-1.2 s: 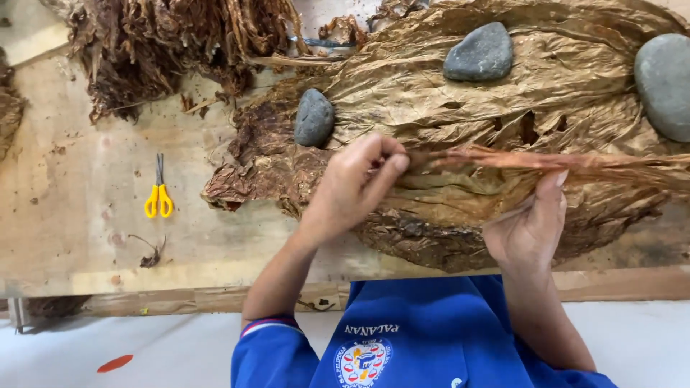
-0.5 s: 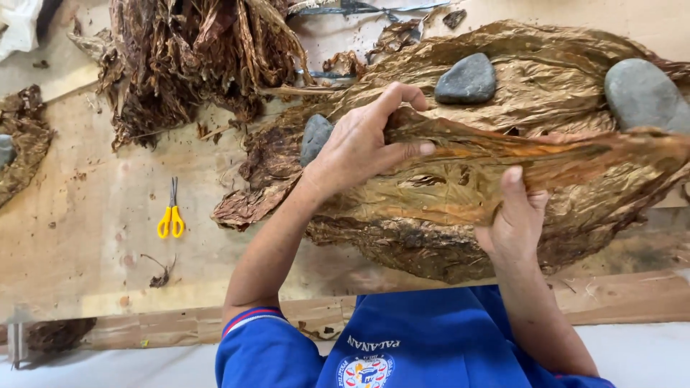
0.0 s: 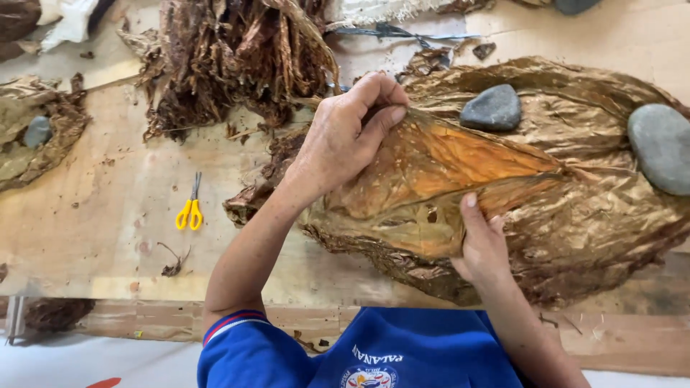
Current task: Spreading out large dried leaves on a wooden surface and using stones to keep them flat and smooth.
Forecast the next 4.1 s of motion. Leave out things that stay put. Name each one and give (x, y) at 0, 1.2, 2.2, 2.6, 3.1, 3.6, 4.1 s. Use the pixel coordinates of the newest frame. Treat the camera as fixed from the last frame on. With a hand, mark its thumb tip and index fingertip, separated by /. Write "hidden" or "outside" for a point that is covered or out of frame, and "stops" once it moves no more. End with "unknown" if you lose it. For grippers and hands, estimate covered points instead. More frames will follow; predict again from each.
large orange-brown dried leaf: (437, 194) (491, 197) (481, 196) (351, 221) (530, 194) (553, 179) (557, 169)
left hand: (406, 114)/(405, 104) (481, 88)/(470, 90) (491, 105)/(476, 119) (382, 133)/(374, 114) (569, 51)/(570, 45) (607, 73)/(599, 69) (608, 67)/(601, 64)
right hand: (470, 195)/(463, 181) (548, 229)/(549, 231) (586, 229)/(597, 221) (432, 206)/(440, 202) (676, 189)/(663, 187) outside/(684, 200) outside

